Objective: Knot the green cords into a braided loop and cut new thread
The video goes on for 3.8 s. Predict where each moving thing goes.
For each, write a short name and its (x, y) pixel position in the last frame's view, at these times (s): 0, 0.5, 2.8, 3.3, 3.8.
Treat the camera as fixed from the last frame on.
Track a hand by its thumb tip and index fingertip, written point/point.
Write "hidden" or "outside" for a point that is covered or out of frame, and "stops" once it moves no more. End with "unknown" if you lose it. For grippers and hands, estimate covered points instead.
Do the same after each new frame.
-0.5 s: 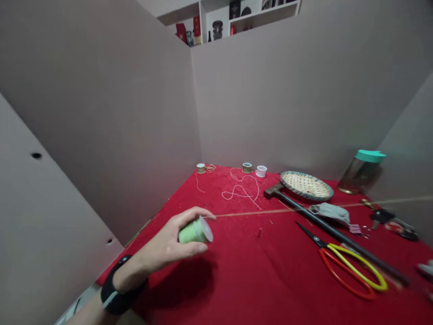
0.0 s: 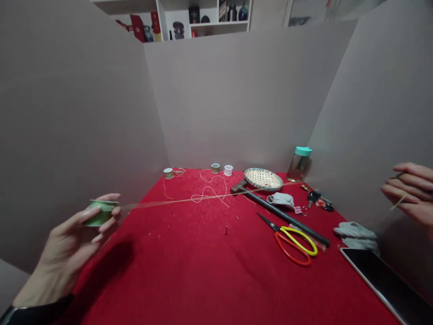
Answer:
light green thread spool: (101, 213) (151, 201) (133, 220) (135, 205) (158, 189)
length of light green cord: (250, 191) (237, 278) (291, 129) (294, 147) (238, 237)
left hand: (105, 211)/(115, 203) (171, 201)/(164, 186) (140, 221)/(142, 216) (144, 200)/(146, 199) (160, 184)/(167, 180)

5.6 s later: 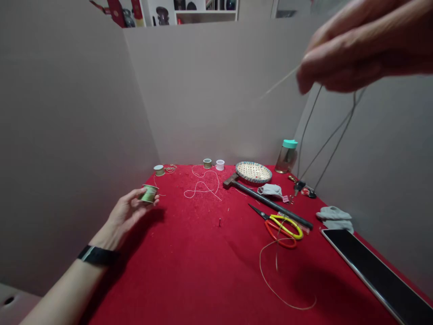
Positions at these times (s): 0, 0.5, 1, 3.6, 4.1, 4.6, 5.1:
light green thread spool: (149, 194) (129, 191) (165, 191) (185, 214) (186, 223) (183, 224) (193, 237)
scissors with red and yellow handles: (275, 223) (275, 223) (272, 223) hidden hidden (230, 247) (222, 246)
length of light green cord: (284, 79) (281, 266) (261, 262) (256, 246) (254, 241) (260, 236) (260, 236)
left hand: (145, 184)/(151, 184) (127, 184)/(134, 184) (168, 186)/(169, 183) (193, 204)/(192, 202) (193, 210)/(192, 218) (205, 225)/(192, 218) (207, 247)/(202, 230)
right hand: (305, 65)/(292, 98) (295, 107)/(286, 130) (277, 219)/(279, 217) unknown

